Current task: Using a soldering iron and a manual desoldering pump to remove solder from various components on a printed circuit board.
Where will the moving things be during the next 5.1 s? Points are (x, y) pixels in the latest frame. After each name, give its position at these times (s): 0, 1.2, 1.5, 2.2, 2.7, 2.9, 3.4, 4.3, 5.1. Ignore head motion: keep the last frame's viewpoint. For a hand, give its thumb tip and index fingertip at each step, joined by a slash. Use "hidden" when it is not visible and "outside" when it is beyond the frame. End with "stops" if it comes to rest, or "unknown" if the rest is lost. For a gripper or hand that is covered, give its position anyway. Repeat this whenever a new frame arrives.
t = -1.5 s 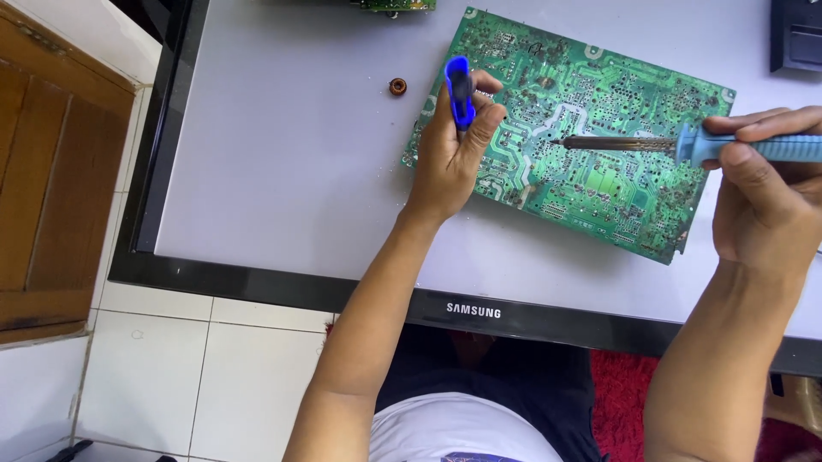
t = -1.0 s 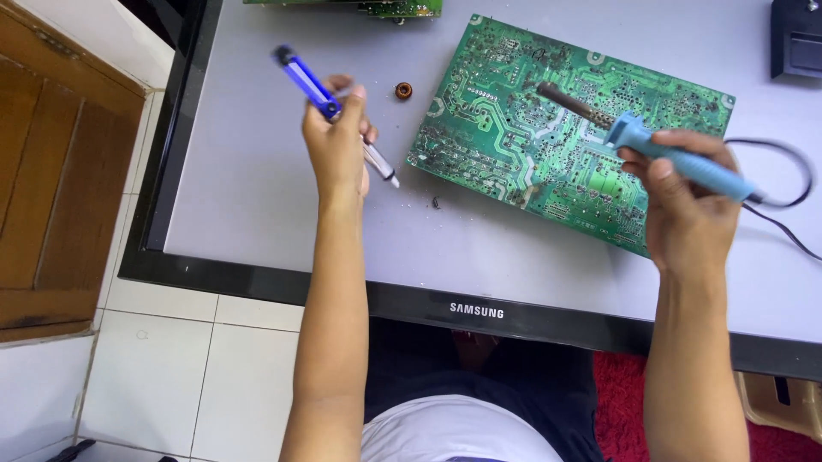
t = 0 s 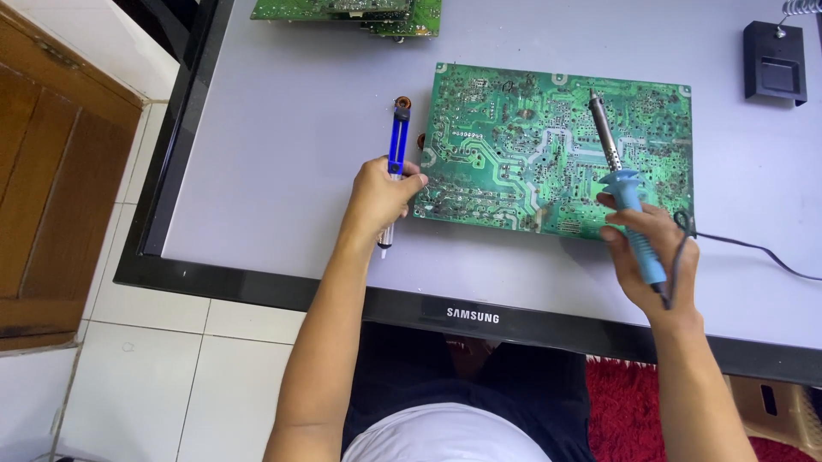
light blue soldering iron: (625, 190) (554, 165) (545, 161) (524, 172) (522, 180) (536, 178) (565, 164) (562, 151) (534, 137)
blue and silver desoldering pump: (394, 175) (384, 147) (394, 142) (394, 132) (388, 131) (390, 130) (382, 131) stops
large green circuit board: (557, 153) (542, 142) stops
left hand: (423, 177)/(416, 178) (366, 121)/(396, 158) (386, 116)/(410, 153) (399, 130)/(415, 132) (392, 125)/(409, 137) (397, 127)/(410, 139) (390, 129)/(407, 137) stops
right hand: (606, 227)/(611, 219) (586, 155)/(573, 151) (561, 150)/(554, 149) (556, 180)/(534, 181) (547, 198)/(538, 205) (565, 197)/(549, 194) (597, 148)/(603, 147) (589, 126)/(604, 134) (544, 107)/(572, 109)

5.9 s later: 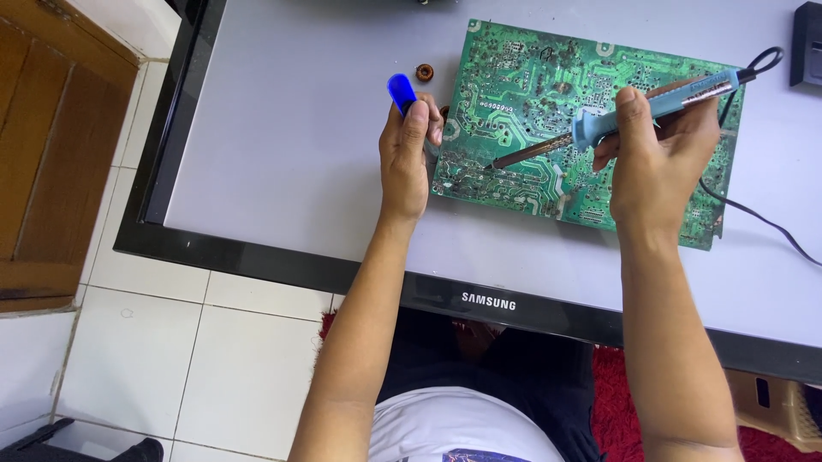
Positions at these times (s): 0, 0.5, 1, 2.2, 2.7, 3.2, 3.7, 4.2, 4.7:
light blue soldering iron: (596, 126) (594, 118) (557, 137) (529, 157) (574, 144) (591, 145) (595, 151) (651, 150) (619, 126)
blue and silver desoldering pump: (410, 109) (411, 110) (393, 112) (407, 137) (428, 126) (435, 119) (441, 116) (441, 108) (434, 94)
left hand: (419, 108)/(436, 119) (420, 109)/(436, 121) (394, 104)/(412, 110) (410, 132)/(430, 139) (428, 118)/(450, 126) (438, 112)/(459, 122) (448, 107)/(469, 119) (451, 102)/(471, 114) (469, 93)/(470, 87)
right hand: (629, 88)/(650, 103) (628, 74)/(645, 90) (567, 112)/(592, 112) (529, 159)/(530, 149) (591, 129)/(591, 124) (614, 135)/(631, 125) (624, 147)/(634, 135) (698, 147)/(705, 137) (661, 109)/(673, 102)

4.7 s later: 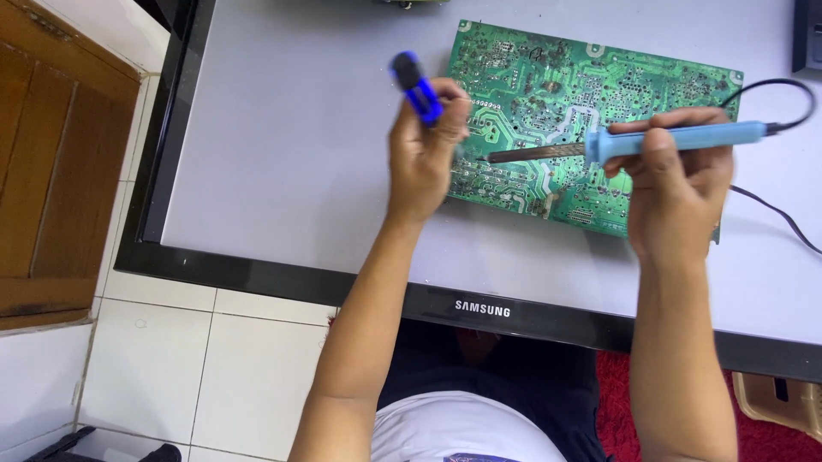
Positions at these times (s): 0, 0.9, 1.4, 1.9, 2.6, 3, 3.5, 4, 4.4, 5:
light blue soldering iron: (611, 145) (589, 153) (577, 175) (573, 185) (557, 197) (543, 209) (578, 187) (577, 193) (574, 195) (577, 186)
blue and silver desoldering pump: (429, 110) (377, 134) (377, 142) (378, 144) (377, 144) (378, 144) (373, 147) (368, 156) stops
left hand: (462, 110)/(464, 104) (381, 132)/(401, 148) (385, 136)/(402, 151) (384, 135)/(404, 152) (385, 135)/(403, 153) (385, 135)/(403, 152) (379, 138)/(402, 153) (376, 137)/(398, 158) stops
right hand: (652, 129)/(664, 122) (623, 155)/(641, 135) (618, 199)/(625, 180) (604, 207)/(609, 214) (576, 233)/(585, 255) (559, 237)/(572, 274) (600, 204)/(600, 190) (599, 199)/(596, 189) (595, 198)/(593, 190) (598, 174)/(603, 182)

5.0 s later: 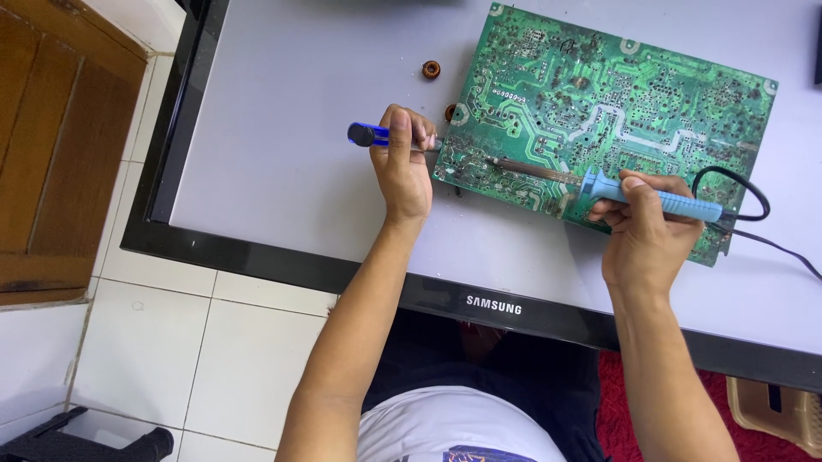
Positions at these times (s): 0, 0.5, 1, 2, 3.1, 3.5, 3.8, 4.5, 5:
light blue soldering iron: (605, 187) (615, 157) (624, 128) (616, 98) (608, 121) (644, 143) (645, 155) (623, 170) (624, 168)
blue and silver desoldering pump: (388, 139) (390, 127) (403, 118) (413, 108) (362, 113) (409, 122) (426, 127) (429, 127) (376, 93)
left hand: (400, 114)/(416, 142) (360, 103)/(410, 143) (392, 92)/(425, 133) (426, 103)/(440, 124) (355, 95)/(376, 112) (395, 66)/(414, 88) (424, 77)/(443, 83) (416, 61)/(443, 80) (317, 18)/(383, 83)
right hand: (629, 177)/(633, 186) (641, 143)/(644, 150) (650, 108)/(655, 117) (647, 92)/(681, 50) (649, 97)/(684, 90) (696, 130)/(720, 132) (692, 140)/(708, 140) (666, 163)/(681, 163) (661, 157)/(682, 163)

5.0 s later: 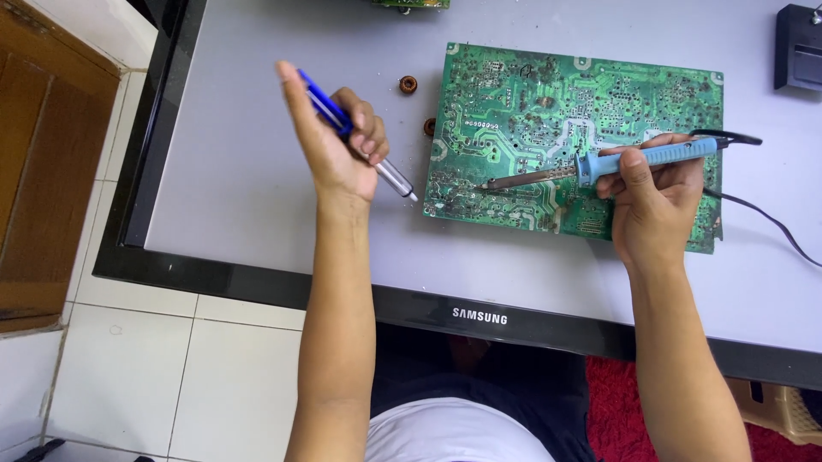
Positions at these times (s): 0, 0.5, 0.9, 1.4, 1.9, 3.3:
light blue soldering iron: (598, 164) (600, 161) (594, 145) (582, 111) (577, 100) (600, 168)
blue and silver desoldering pump: (353, 135) (384, 128) (412, 121) (411, 114) (409, 126) (405, 130)
left hand: (283, 72)/(358, 124) (359, 93)/(401, 126) (414, 107)/(437, 128) (415, 109)/(437, 128) (407, 122)/(436, 141) (403, 125)/(432, 133)
right hand: (631, 149)/(650, 151) (630, 135)/(662, 140) (631, 107)/(675, 91) (607, 65)/(637, 78) (596, 52)/(625, 59) (643, 168)/(652, 156)

